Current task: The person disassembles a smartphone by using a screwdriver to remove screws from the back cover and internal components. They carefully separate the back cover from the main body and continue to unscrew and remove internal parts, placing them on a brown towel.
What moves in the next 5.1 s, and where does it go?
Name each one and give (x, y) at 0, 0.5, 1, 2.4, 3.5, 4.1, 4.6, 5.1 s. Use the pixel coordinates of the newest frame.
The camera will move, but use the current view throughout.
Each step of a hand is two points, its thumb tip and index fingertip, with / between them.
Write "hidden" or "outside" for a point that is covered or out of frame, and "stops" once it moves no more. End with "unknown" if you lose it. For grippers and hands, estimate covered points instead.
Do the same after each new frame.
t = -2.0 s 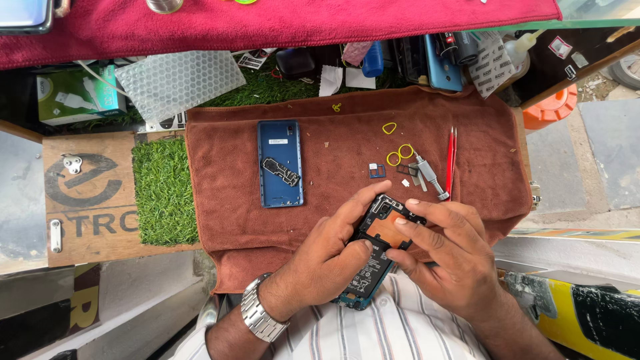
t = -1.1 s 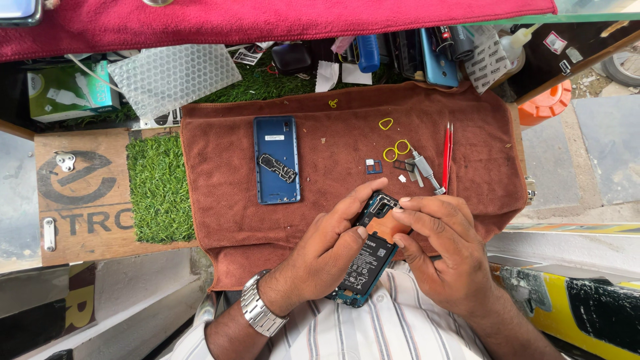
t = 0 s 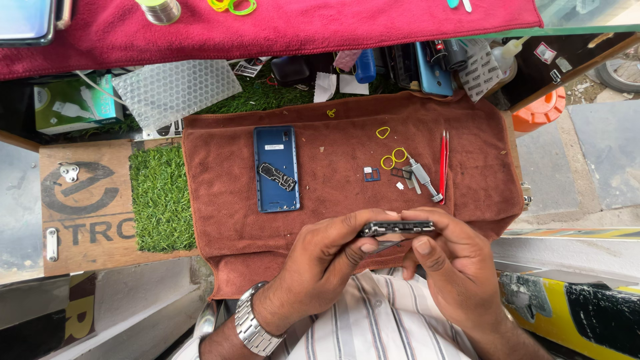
opened smartphone body with exposed battery: (395, 233) (404, 248) (402, 251) (382, 234) (383, 231) (362, 221) (336, 218) (327, 221)
silver precision screwdriver: (421, 175) (421, 175) (421, 175) (421, 175) (421, 175) (421, 175) (421, 178) (442, 182)
left hand: (378, 243)/(392, 213) (381, 255)/(397, 232) (390, 255)/(400, 238) (377, 243)/(368, 218) (375, 239)/(376, 211) (354, 211)/(358, 200) (331, 209)/(332, 198) (279, 170)/(274, 166)
right hand: (424, 244)/(406, 218) (435, 254)/(415, 237) (423, 260)/(415, 239) (402, 240)/(401, 226) (402, 218)/(385, 219) (386, 233)/(378, 208) (425, 199)/(437, 189) (458, 177)/(465, 186)

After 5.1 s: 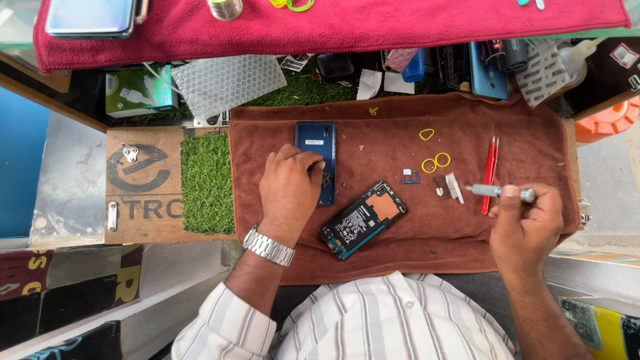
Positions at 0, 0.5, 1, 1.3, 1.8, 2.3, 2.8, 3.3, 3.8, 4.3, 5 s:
opened smartphone body with exposed battery: (363, 220) (363, 220) (371, 216) (372, 217) (375, 217) (376, 216) (364, 216) (365, 219) stops
silver precision screwdriver: (492, 191) (477, 209) (455, 225) (453, 225) (443, 224) (444, 222) (440, 216) (433, 213) (425, 211) stops
small black phone speaker module: (318, 174) (318, 174) (318, 174) (318, 174) (318, 174) (318, 174) (318, 174) (318, 174) (318, 174) (321, 177) (286, 157)
left hand: (321, 164)/(317, 160) (347, 167)/(341, 168) (405, 231)/(403, 223) (403, 226)/(401, 221) (399, 222)/(402, 218) (402, 218)/(401, 212) (406, 226)/(412, 207) (404, 226)/(409, 205) (302, 182)/(318, 162) (315, 181)/(319, 177) (295, 163)/(280, 138)
right hand: (510, 188)/(515, 198) (489, 207)/(505, 193) (455, 227)/(475, 210) (453, 230)/(473, 214) (444, 234)/(457, 217) (446, 231)/(458, 218) (436, 223)/(448, 222) (442, 217)/(436, 200) (430, 215)/(428, 194) (432, 212)/(427, 193) (424, 213)/(425, 193)

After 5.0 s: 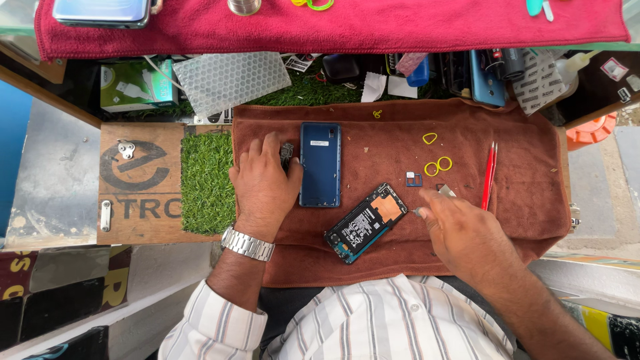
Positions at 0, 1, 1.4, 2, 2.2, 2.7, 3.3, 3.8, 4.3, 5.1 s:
silver precision screwdriver: (424, 212) (425, 214) (421, 213) (425, 219) (427, 222) (430, 227) (407, 206) (387, 201) hidden hidden
left hand: (294, 164)/(279, 139) (335, 180)/(327, 176) (362, 181)/(354, 180) (364, 203)/(370, 200) (378, 210)/(382, 210) (393, 229)/(391, 220) (376, 206)/(380, 202) (369, 220)/(368, 203) (367, 220)/(366, 200) (309, 172)/(307, 166)
right hand: (423, 214)/(424, 195) (429, 222)/(422, 210) (427, 221)/(417, 208) (420, 219)/(421, 214) (425, 227)/(421, 220) (434, 230)/(435, 224) (417, 214)/(410, 202) (389, 207)/(380, 198) (378, 213)/(370, 205) (371, 204)/(370, 184)

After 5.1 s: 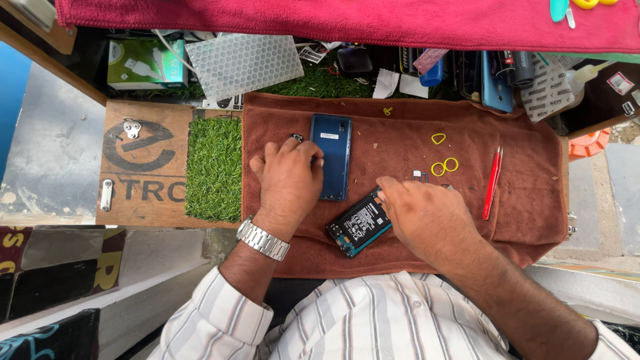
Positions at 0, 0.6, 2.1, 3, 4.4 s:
left hand: (317, 164)/(316, 159) (341, 180)/(341, 177) (357, 182)/(355, 182) (351, 169)/(350, 162) (368, 199)/(368, 193)
right hand: (380, 201)/(380, 181) (382, 198)/(381, 183) (380, 197)/(385, 189) (376, 199)/(385, 200) (385, 205)/(377, 199)

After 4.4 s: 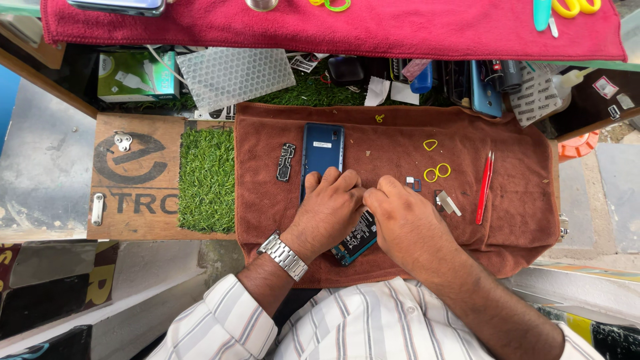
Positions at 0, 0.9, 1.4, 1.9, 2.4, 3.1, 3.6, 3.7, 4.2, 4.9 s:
silver precision screwdriver: hidden (413, 218) (418, 228) hidden hidden (396, 233) (396, 230) (395, 231) hidden hidden
left hand: (363, 205)/(363, 199) (377, 220)/(376, 216) (384, 240)/(389, 225) (383, 239)/(386, 229) (316, 174)/(322, 165) (335, 203)/(342, 192) (348, 187)/(342, 184) (352, 186)/(340, 184) (376, 222)/(384, 218) (381, 225)/(377, 222)
right hand: (380, 211)/(372, 206) (413, 222)/(411, 216) (423, 234)/(415, 224) (417, 244)/(401, 233) (401, 236)/(401, 218) (402, 247)/(398, 220) (400, 239)/(399, 223) (401, 240)/(397, 217) (403, 240)/(397, 228) (395, 237)/(402, 234)

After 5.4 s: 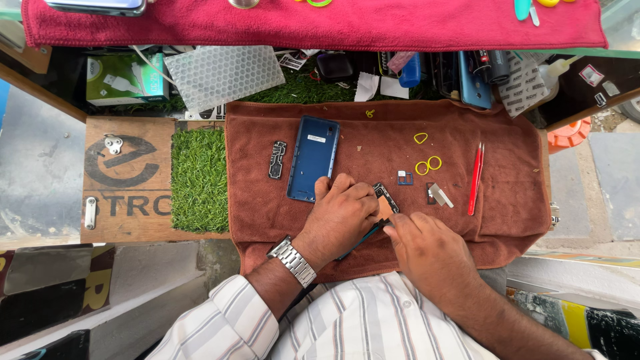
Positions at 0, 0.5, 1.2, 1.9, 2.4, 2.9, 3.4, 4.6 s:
silver precision screwdriver: hidden hidden hidden (415, 222) (413, 217) (412, 187) hidden (388, 173)
left hand: (374, 217)/(371, 214) (374, 215)/(370, 217) (377, 218)/(373, 215) (381, 226)/(376, 220) (383, 223)/(379, 213) (383, 201)/(385, 184) (382, 200)/(382, 180) (324, 191)/(324, 187)
right hand: (389, 234)/(396, 219) (391, 237)/(388, 218) (388, 236)/(387, 223) (416, 225)/(416, 216) (416, 221)/(415, 209) (413, 192)/(411, 181) (394, 177)/(398, 169) (386, 176)/(385, 162)

